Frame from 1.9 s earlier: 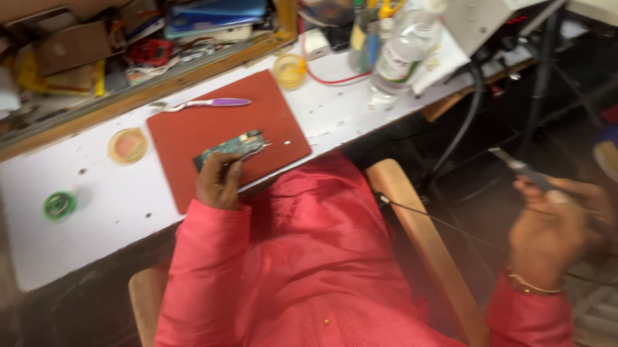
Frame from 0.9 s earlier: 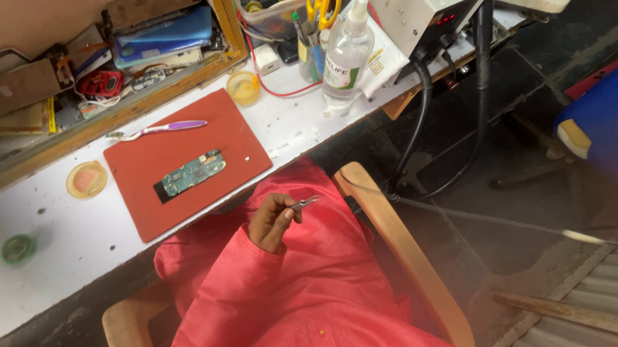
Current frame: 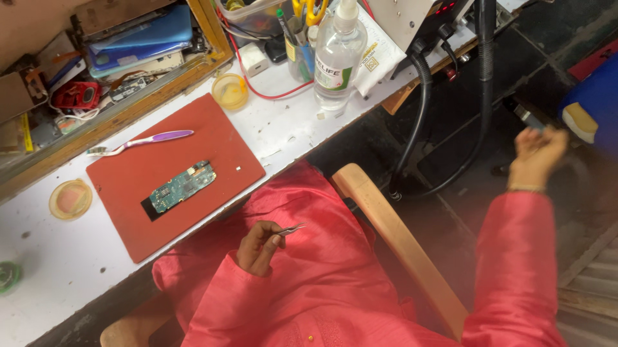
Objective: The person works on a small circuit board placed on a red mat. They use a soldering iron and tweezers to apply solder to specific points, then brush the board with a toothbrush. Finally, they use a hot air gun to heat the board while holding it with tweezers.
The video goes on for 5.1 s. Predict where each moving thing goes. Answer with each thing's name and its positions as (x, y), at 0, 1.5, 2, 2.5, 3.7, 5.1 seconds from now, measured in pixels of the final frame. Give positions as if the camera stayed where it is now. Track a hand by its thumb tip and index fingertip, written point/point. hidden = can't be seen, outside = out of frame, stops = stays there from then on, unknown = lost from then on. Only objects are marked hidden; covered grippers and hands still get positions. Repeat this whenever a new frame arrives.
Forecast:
curved metal tweezers: (284, 232) (42, 276) (5, 293) outside outside outside
left hand: (276, 236)/(280, 232) (48, 299)/(44, 300) (17, 310)/(13, 316) (11, 291)/(4, 296) (3, 286)/outside (6, 284)/outside

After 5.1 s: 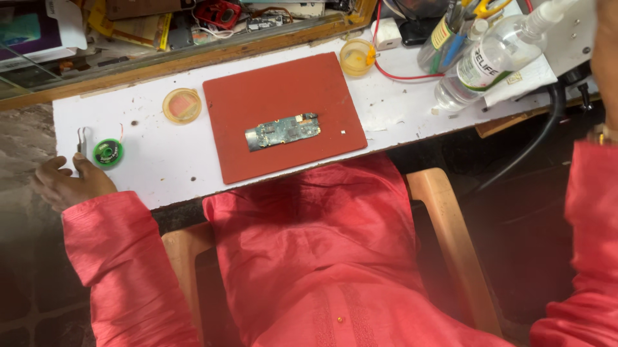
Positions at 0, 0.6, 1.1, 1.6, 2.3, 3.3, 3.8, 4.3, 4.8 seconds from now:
curved metal tweezers: (80, 149) (79, 163) stops
white and purple toothbrush: hidden (348, 240) (340, 173) (345, 172) (341, 165) (340, 162) (340, 178) (366, 170) (364, 170)
left hand: (78, 166)/(62, 164) (290, 157)/(284, 142) (301, 148)/(299, 131) (314, 155)/(305, 131) (309, 154)/(297, 134) (309, 156)/(298, 137) (307, 156)/(297, 136) (335, 140)/(328, 138) (334, 137)/(324, 133)
right hand: (585, 8)/(572, 24) (355, 254)/(349, 232) (353, 198)/(348, 172) (353, 193)/(349, 169) (346, 193)/(337, 165) (349, 193)/(340, 164) (356, 199)/(347, 172) (374, 193)/(368, 169) (372, 191)/(367, 169)

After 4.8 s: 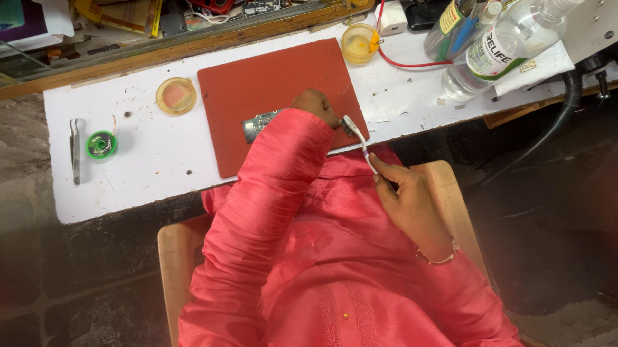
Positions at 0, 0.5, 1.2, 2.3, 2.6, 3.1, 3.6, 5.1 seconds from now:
left hand: (337, 124)/(327, 120) (340, 122)/(328, 120) (337, 122)/(325, 117) (335, 119)/(326, 118) (334, 119)/(325, 119) (334, 119)/(326, 121) (284, 119)/(284, 119) (309, 135)/(307, 132)
right hand: (376, 179)/(371, 156) (377, 183)/(371, 158) (367, 179)/(362, 151) (376, 192)/(370, 165) (366, 180)/(360, 152) (373, 188)/(367, 161) (379, 179)/(370, 154) (386, 173)/(380, 147)

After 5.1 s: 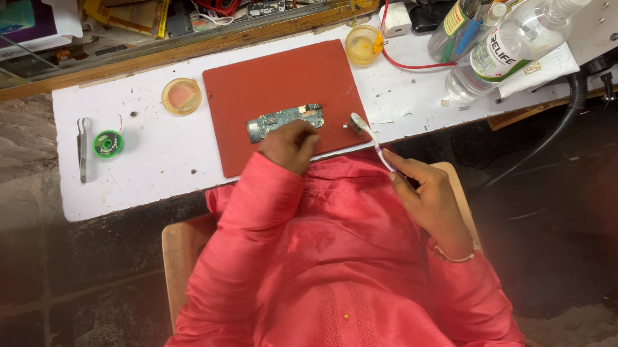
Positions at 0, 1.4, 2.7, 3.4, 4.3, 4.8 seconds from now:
white and purple toothbrush: (380, 153) (364, 152) (371, 158) (373, 159) (390, 122) (384, 123)
left hand: (313, 136)/(311, 132) (337, 137)/(340, 131) (336, 126)/(338, 124) (336, 124)/(334, 113) (335, 123)/(334, 109) (333, 122)/(332, 107)
right hand: (390, 175)/(384, 149) (372, 178)/(367, 153) (382, 185)/(373, 158) (387, 180)/(379, 156) (412, 130)/(394, 119) (414, 129)/(394, 119)

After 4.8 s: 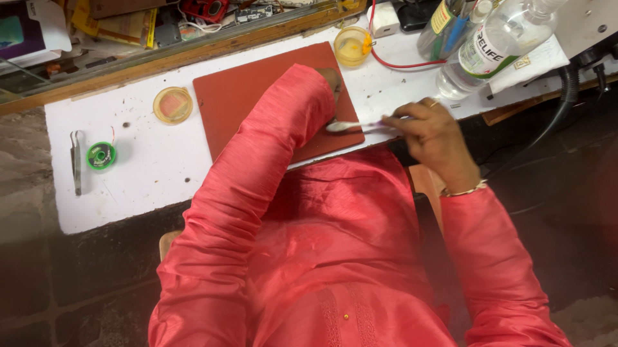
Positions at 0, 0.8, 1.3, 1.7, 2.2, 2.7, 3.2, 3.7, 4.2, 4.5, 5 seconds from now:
white and purple toothbrush: (377, 123) (388, 125) (391, 126) (389, 126) (394, 122) (380, 120) (374, 116) (381, 116) (392, 90) (407, 78) (402, 74)
left hand: (327, 124)/(326, 109) (327, 125)/(326, 107) (333, 116)/(331, 108) (340, 158)/(334, 147) (361, 166)/(335, 131) (359, 164)/(336, 131) (337, 152)/(333, 129) (334, 149)/(332, 129) (336, 148)/(334, 128) (333, 147)/(333, 127) (349, 159)/(337, 128)
right hand: (407, 128)/(386, 119) (414, 130)/(398, 120) (413, 135)/(401, 121) (414, 134)/(401, 122) (418, 129)/(408, 118) (407, 124)/(391, 115) (406, 115)/(386, 108) (410, 117)/(389, 109) (413, 104)/(406, 91) (410, 93)/(412, 79) (402, 87)/(406, 73)

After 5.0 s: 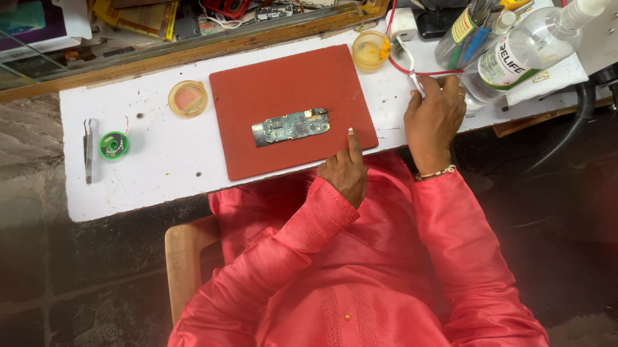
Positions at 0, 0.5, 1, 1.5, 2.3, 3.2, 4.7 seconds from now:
white and purple toothbrush: (416, 80) (411, 63) (403, 46) (412, 60) (410, 61) (411, 73) (413, 74)
left hand: (357, 162)/(347, 130) (366, 171)/(353, 141) (287, 148)/(278, 128) (279, 141)/(267, 123) (337, 121)/(324, 85) (383, 83)/(379, 22) (381, 84)/(379, 19)
right hand: (415, 93)/(420, 79) (400, 58)/(406, 53) (401, 40)/(406, 43) (403, 58)/(407, 55) (409, 52)/(408, 52) (408, 58)/(408, 58) (412, 67)/(411, 68)

